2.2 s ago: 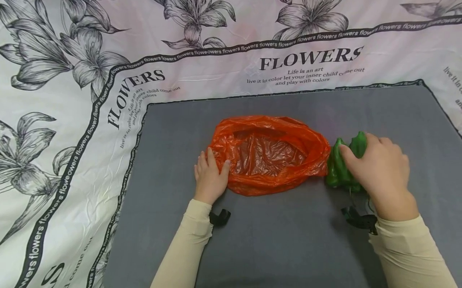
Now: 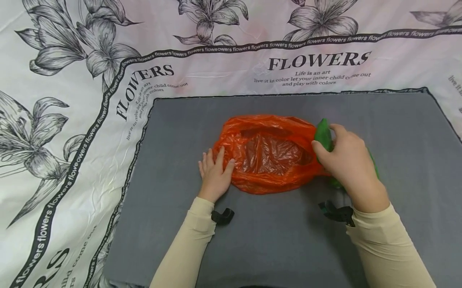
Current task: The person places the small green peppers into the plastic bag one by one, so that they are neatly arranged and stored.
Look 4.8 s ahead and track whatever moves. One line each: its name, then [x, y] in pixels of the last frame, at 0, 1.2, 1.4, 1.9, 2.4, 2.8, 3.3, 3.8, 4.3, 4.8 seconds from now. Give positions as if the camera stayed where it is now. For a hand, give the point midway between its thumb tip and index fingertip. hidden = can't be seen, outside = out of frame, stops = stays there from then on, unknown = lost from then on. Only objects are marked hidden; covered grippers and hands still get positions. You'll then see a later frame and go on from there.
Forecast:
small green pepper: [324, 138] [264, 142] [260, 141] [253, 145] [250, 147] [250, 147] [251, 149] stops
right hand: [324, 133] [266, 152] [261, 150] [254, 153] [252, 150] [252, 151] [255, 153] [268, 150] [287, 147] [308, 152]

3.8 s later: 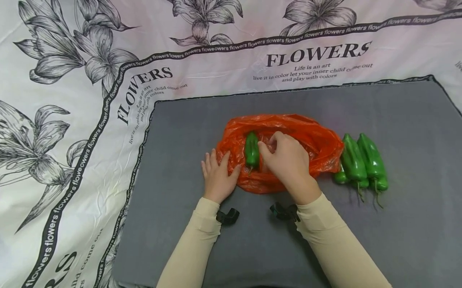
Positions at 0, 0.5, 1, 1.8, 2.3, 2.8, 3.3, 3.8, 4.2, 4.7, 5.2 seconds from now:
small green pepper: [353, 158] [353, 158] [353, 158] [353, 158] [353, 158] [351, 154] [350, 154] [351, 151] [348, 146] [325, 141] [297, 145]
right hand: [268, 147] [287, 144] [308, 148] [337, 156] [352, 155] [354, 155] [358, 152] [356, 156] [354, 152] [331, 146] [304, 150]

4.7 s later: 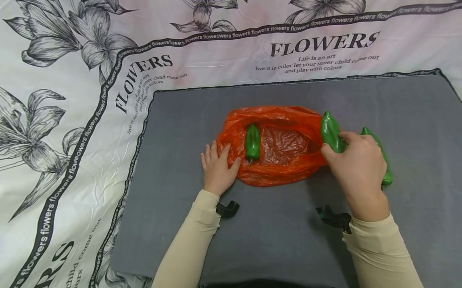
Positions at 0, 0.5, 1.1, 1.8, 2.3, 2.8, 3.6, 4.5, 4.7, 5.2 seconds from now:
small green pepper: [332, 134] [302, 137] [285, 137] [274, 137] [271, 138] [268, 137] [271, 138] stops
right hand: [335, 140] [307, 144] [291, 143] [279, 140] [276, 140] [272, 141] [274, 141] [281, 133] [289, 131] [314, 125]

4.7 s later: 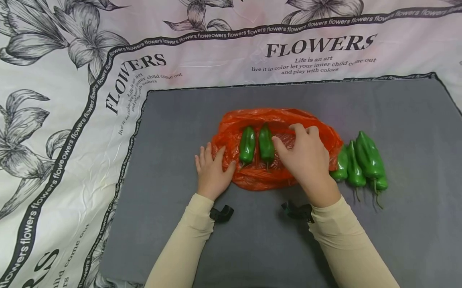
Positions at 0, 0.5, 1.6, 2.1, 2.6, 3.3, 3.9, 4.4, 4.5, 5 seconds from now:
small green pepper: [369, 155] [369, 155] [369, 155] [369, 155] [369, 155] [366, 150] [364, 148] [348, 141] [342, 140] [319, 141]
right hand: [285, 134] [310, 129] [348, 138] [366, 144] [375, 149] [373, 156] [372, 152] [356, 145] [350, 145] [330, 146]

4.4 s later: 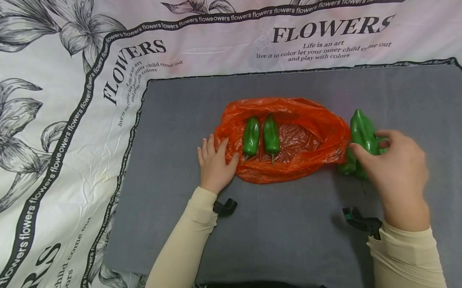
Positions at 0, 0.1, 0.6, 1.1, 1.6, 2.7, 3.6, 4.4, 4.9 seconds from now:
small green pepper: [365, 135] [358, 134] [335, 135] [316, 135] [303, 135] [291, 136] stops
right hand: [368, 138] [362, 137] [340, 139] [320, 140] [306, 139] [294, 137] [294, 136] [294, 140] [305, 151]

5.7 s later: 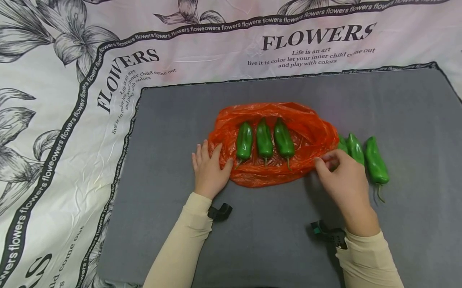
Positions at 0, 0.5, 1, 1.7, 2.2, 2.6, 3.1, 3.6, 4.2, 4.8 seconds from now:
small green pepper: [342, 147] [342, 147] [340, 155] [340, 156] [345, 147] [347, 143] [341, 139] [308, 138] [268, 140] [252, 138]
right hand: [323, 161] [337, 160] [340, 158] [338, 157] [347, 153] [350, 152] [342, 150] [316, 147] [280, 147] [262, 145]

